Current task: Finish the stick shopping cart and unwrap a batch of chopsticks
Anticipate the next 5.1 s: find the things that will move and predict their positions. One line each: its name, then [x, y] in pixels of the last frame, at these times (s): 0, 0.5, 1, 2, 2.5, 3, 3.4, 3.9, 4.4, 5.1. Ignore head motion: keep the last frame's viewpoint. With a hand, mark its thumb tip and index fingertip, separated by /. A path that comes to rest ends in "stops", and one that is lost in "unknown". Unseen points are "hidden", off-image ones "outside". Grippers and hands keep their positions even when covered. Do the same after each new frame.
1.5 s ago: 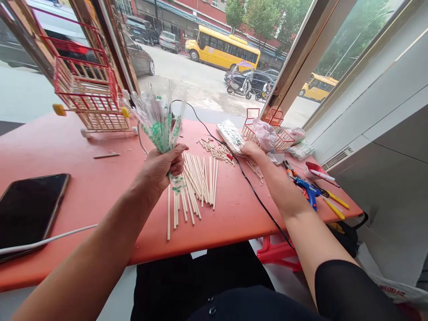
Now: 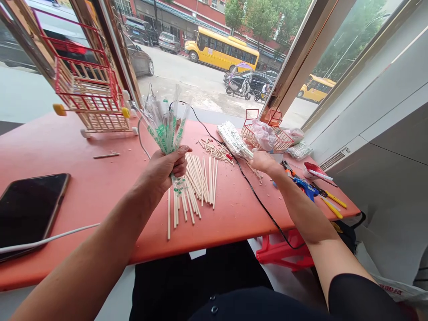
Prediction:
bunch of empty green-printed plastic wrappers: [168, 141] [176, 145] [164, 140] [161, 140] [185, 147] [207, 162] [189, 151] [159, 133] [161, 134] [171, 138]
bunch of wrapped chopsticks: [240, 148] [239, 163] [207, 162] [235, 160] [233, 193] stops
pair of wooden chopsticks: hidden hidden [198, 166] [181, 160] [192, 174] [206, 183] [248, 146] [215, 170] hidden hidden
left hand: [195, 149]/[189, 151] [202, 152]/[200, 153] [196, 144]/[187, 153] [189, 144]/[188, 148] [207, 159]/[206, 164] [221, 182]/[211, 189] [209, 163]/[201, 171] [182, 127]/[178, 149] [189, 147]/[189, 147] [191, 150]/[195, 153]
right hand: [251, 164]/[252, 160] [243, 180]/[245, 184] [204, 175]/[207, 188] [233, 177]/[237, 182] [224, 164]/[232, 179] [230, 155]/[234, 164] [279, 131]/[276, 143] [216, 176]/[221, 182] [214, 183]/[223, 181] [217, 180]/[222, 184]

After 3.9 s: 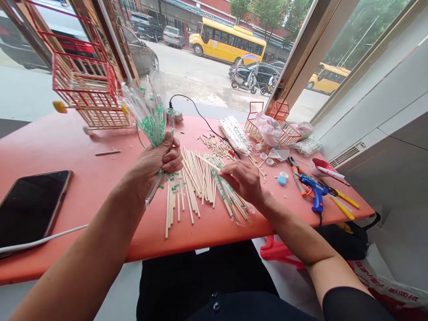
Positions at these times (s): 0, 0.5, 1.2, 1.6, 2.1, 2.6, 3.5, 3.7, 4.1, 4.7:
bunch of empty green-printed plastic wrappers: [155, 128] [159, 129] [169, 134] [171, 135] [190, 148] [208, 158] [195, 153] [153, 125] [37, 130] [108, 111]
pair of wooden chopsticks: hidden hidden hidden [222, 183] [231, 159] [245, 149] [236, 153] [229, 137] [247, 131] [194, 180]
left hand: [180, 122]/[176, 145] [187, 143]/[188, 143] [191, 146]/[195, 150] [192, 147]/[197, 150] [210, 158]/[212, 159] [224, 180]/[217, 179] [209, 170]/[204, 170] [181, 136]/[179, 145] [81, 117]/[79, 122] [151, 128]/[150, 136]
right hand: [216, 174]/[222, 180] [216, 180]/[225, 179] [219, 178]/[224, 181] [221, 176]/[228, 182] [237, 145]/[240, 156] [264, 133]/[248, 148] [273, 129]/[259, 135] [281, 129]/[268, 136] [279, 131]/[268, 135] [207, 192]/[204, 187]

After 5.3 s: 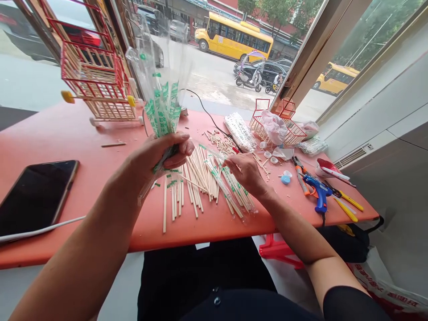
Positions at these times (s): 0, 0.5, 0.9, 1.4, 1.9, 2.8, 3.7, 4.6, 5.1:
bunch of empty green-printed plastic wrappers: [163, 118] [179, 129] [171, 124] [187, 134] [192, 138] [216, 157] [136, 104] [188, 134] [171, 124]
pair of wooden chopsticks: hidden hidden [220, 186] [220, 183] [221, 188] [236, 156] [192, 184] hidden hidden
pair of wooden chopsticks: hidden hidden hidden hidden hidden [223, 194] [223, 194] [225, 191] [222, 180]
left hand: [192, 133]/[181, 149] [206, 136]/[197, 150] [202, 134]/[182, 146] [212, 147]/[204, 152] [219, 148]/[211, 157] [233, 179]/[227, 183] [172, 114]/[162, 125] [210, 147]/[205, 163] [192, 141]/[196, 144]
right hand: [223, 159]/[223, 164] [208, 182]/[221, 181] [224, 179]/[228, 185] [208, 177]/[216, 184] [207, 175]/[212, 189] [244, 140]/[246, 155] [216, 177]/[209, 172] [221, 181]/[225, 187] [217, 175]/[222, 181]

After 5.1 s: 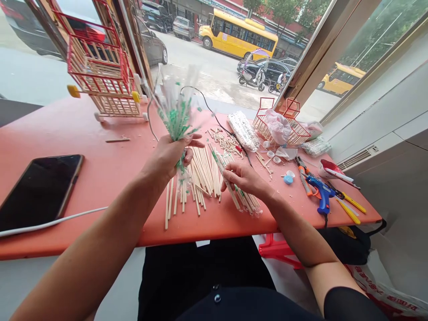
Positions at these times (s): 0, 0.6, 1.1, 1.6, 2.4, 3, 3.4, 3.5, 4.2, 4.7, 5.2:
bunch of empty green-printed plastic wrappers: [176, 121] [182, 126] [205, 139] [214, 147] [218, 152] [212, 149] [207, 144] [216, 151] [138, 105] [165, 114] [161, 110]
pair of wooden chopsticks: [225, 178] [209, 174] [219, 173] [216, 173] [245, 152] [249, 153] [240, 161] [240, 162] [255, 135] hidden hidden
left hand: [196, 138]/[201, 142] [209, 134]/[208, 141] [228, 157]/[223, 160] [230, 166]/[226, 170] [225, 176]/[223, 178] [227, 170]/[219, 173] [226, 158]/[222, 167] [232, 168]/[224, 177] [172, 112]/[166, 120] [199, 131]/[172, 138] [191, 110]/[176, 139]
right hand: [220, 173]/[226, 179] [204, 203]/[212, 207] [210, 177]/[215, 190] [241, 147]/[233, 160] [260, 134]/[253, 147] [287, 125]/[270, 138] [280, 125]/[267, 141] [278, 124]/[266, 142] [283, 133]/[272, 134] [215, 180]/[218, 175] [237, 168]/[243, 174]

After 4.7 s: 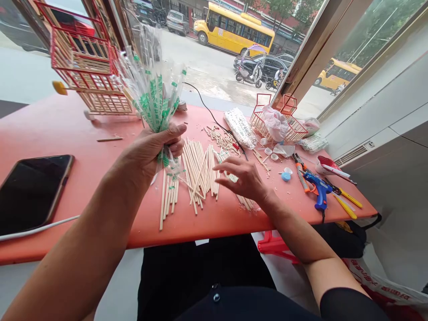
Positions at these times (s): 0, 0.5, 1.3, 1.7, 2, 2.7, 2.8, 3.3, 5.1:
bunch of empty green-printed plastic wrappers: [156, 111] [153, 107] [174, 121] [196, 133] [202, 137] [216, 152] [216, 152] [217, 155] [161, 111]
pair of wooden chopsticks: hidden [230, 180] [212, 173] [220, 172] [212, 178] [233, 157] [239, 155] [257, 149] hidden
left hand: [194, 128]/[165, 136] [184, 107]/[170, 137] [203, 133]/[198, 141] [222, 148]/[211, 155] [225, 153]/[216, 161] [229, 176]/[222, 180] [228, 178]/[222, 180] [228, 178]/[218, 183] [190, 115]/[166, 141]
right hand: [211, 179]/[215, 173] [235, 166]/[240, 172] [208, 181]/[220, 191] [213, 167]/[219, 182] [215, 165]/[217, 176] [254, 133]/[248, 142] [262, 129]/[253, 140] [294, 119]/[275, 134] [225, 173]/[232, 175]

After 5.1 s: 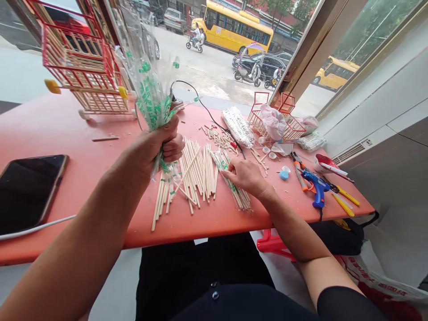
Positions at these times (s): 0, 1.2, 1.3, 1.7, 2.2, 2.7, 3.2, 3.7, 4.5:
bunch of empty green-printed plastic wrappers: [155, 109] [174, 120] [177, 122] [198, 136] [209, 142] [214, 151] [203, 146] [194, 133] [141, 98]
pair of wooden chopsticks: [225, 178] [208, 168] [209, 169] [214, 173] [205, 175] [238, 151] [241, 150] [235, 158] [261, 130]
left hand: [185, 113]/[161, 140] [198, 133]/[197, 140] [201, 133]/[199, 142] [220, 149]/[210, 156] [227, 158]/[219, 168] [227, 178]/[221, 179] [220, 167]/[212, 172] [214, 145]/[214, 155] [171, 107]/[178, 120]
right hand: [223, 172]/[229, 174] [202, 178]/[215, 183] [204, 179]/[213, 190] [206, 171]/[214, 185] [221, 153]/[223, 164] [244, 134]/[243, 144] [274, 122]/[268, 135] [273, 120]/[264, 135] [300, 120]/[287, 123]

